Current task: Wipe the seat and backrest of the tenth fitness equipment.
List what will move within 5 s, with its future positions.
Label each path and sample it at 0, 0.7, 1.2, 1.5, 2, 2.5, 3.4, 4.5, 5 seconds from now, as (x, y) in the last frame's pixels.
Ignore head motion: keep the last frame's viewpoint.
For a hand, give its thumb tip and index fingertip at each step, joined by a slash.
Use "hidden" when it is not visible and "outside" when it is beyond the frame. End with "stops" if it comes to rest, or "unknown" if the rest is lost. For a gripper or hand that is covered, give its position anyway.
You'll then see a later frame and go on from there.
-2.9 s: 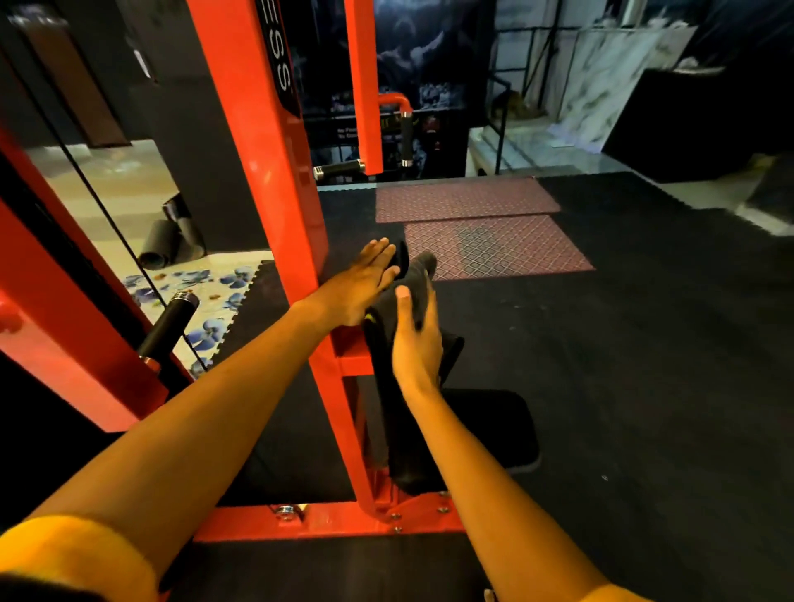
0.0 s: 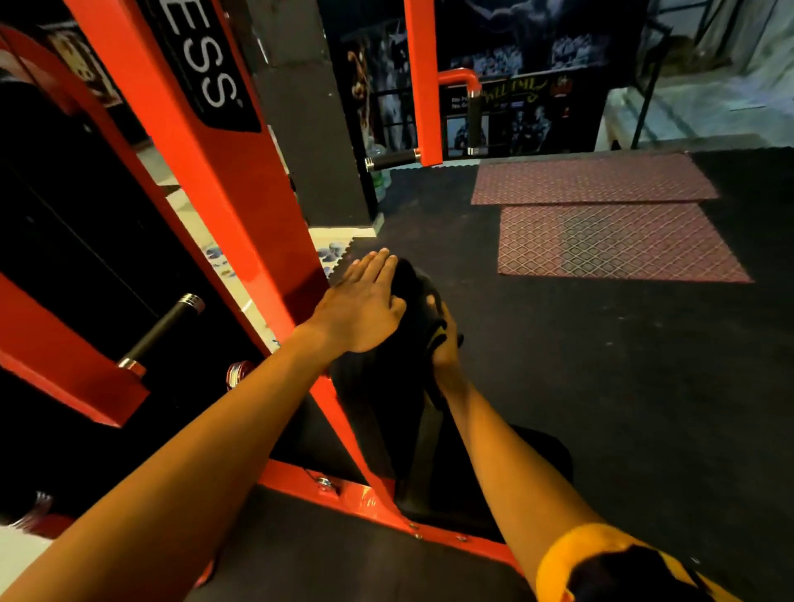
grey and yellow cleaning cloth: (429, 333) (427, 308) (416, 315) (417, 343) (420, 390) (399, 422) (392, 402) (422, 372) (427, 370)
left hand: (394, 294)/(387, 253) (412, 281)/(403, 247) (407, 280)/(404, 247) (404, 281)/(402, 244) (395, 302)/(406, 268) (375, 328)/(389, 304) (380, 337)/(391, 316) (412, 374)/(420, 320) (415, 364)/(422, 315)
right hand: (433, 296)/(427, 293) (428, 263)/(417, 252) (413, 282)/(411, 286) unknown

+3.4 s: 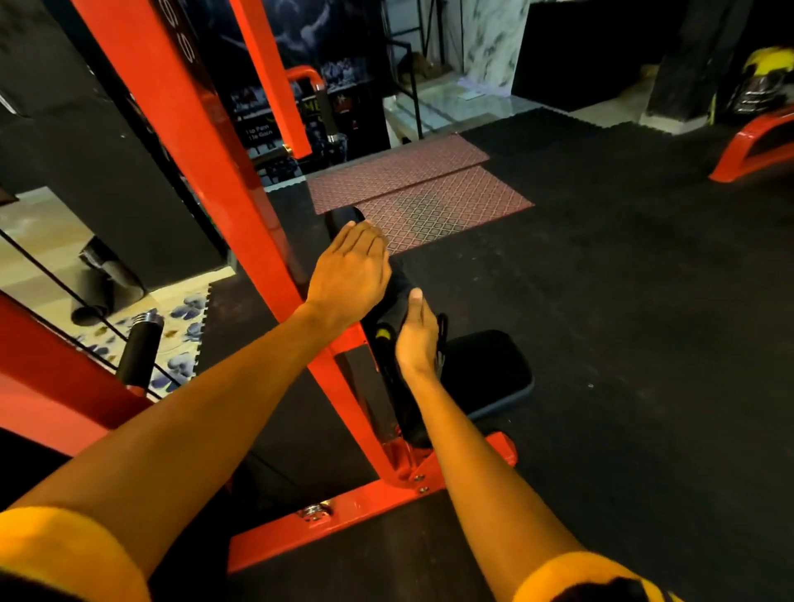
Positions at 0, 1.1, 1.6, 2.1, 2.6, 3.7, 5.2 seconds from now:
grey and yellow cleaning cloth: (396, 320) (397, 301) (392, 309) (393, 310) (397, 317) (392, 319) (411, 392)
left hand: (380, 252)/(374, 242) (405, 285)/(388, 247) (401, 281)/(385, 246) (398, 289)/(384, 248) (398, 284)/(385, 243) (395, 291)/(381, 254) (402, 309)/(394, 280)
right hand: (411, 290)/(406, 289) (389, 278)/(382, 277) (384, 287)/(384, 284) (384, 279)/(372, 281) (395, 289)/(387, 289) (391, 290)/(384, 294) (414, 348)/(392, 365)

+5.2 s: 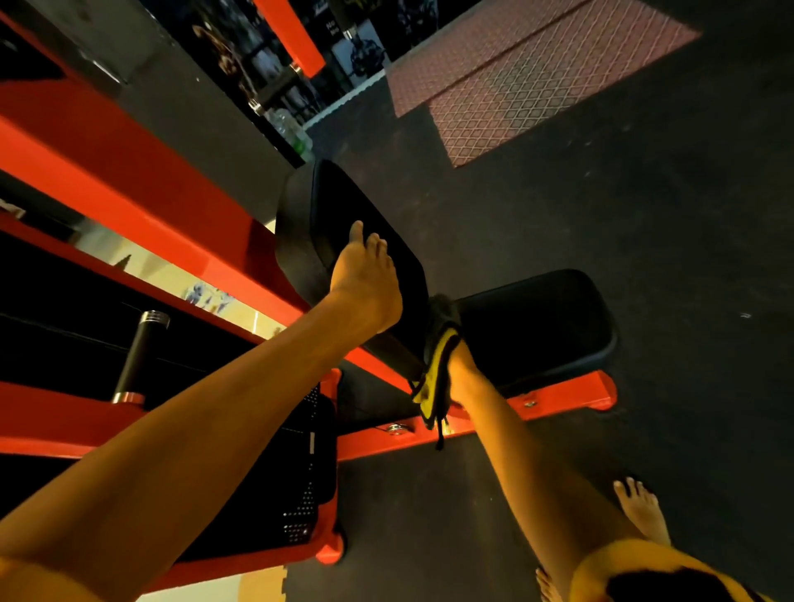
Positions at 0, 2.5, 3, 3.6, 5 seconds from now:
grey and yellow cleaning cloth: (438, 360) (436, 300) (498, 286) (670, 263) hidden
left hand: (392, 286)/(388, 245) (424, 271)/(399, 245) (498, 283)/(477, 283) (633, 248)/(636, 237) unknown
right hand: (439, 313)/(420, 327) (433, 278)/(431, 271) (493, 265)/(503, 254) (728, 232)/(746, 236) unknown

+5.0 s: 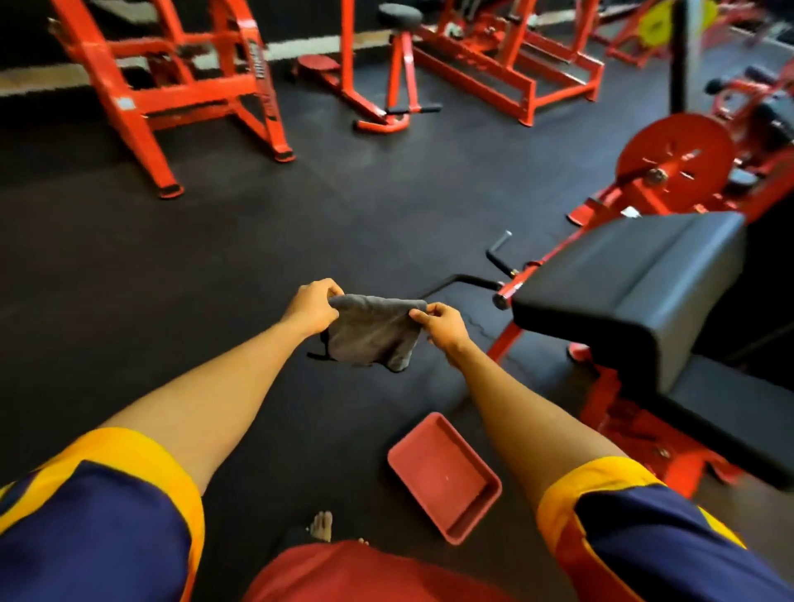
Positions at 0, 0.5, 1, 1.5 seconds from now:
grey and yellow cleaning cloth: (371, 330) (443, 388) (495, 436) (514, 445)
left hand: (328, 313)/(338, 301) (415, 355)/(427, 347) (467, 400)/(478, 397) (483, 414)/(492, 409)
right hand: (411, 312)/(417, 318) (485, 396)/(492, 402) (536, 454)/(539, 456) (553, 454)/(553, 455)

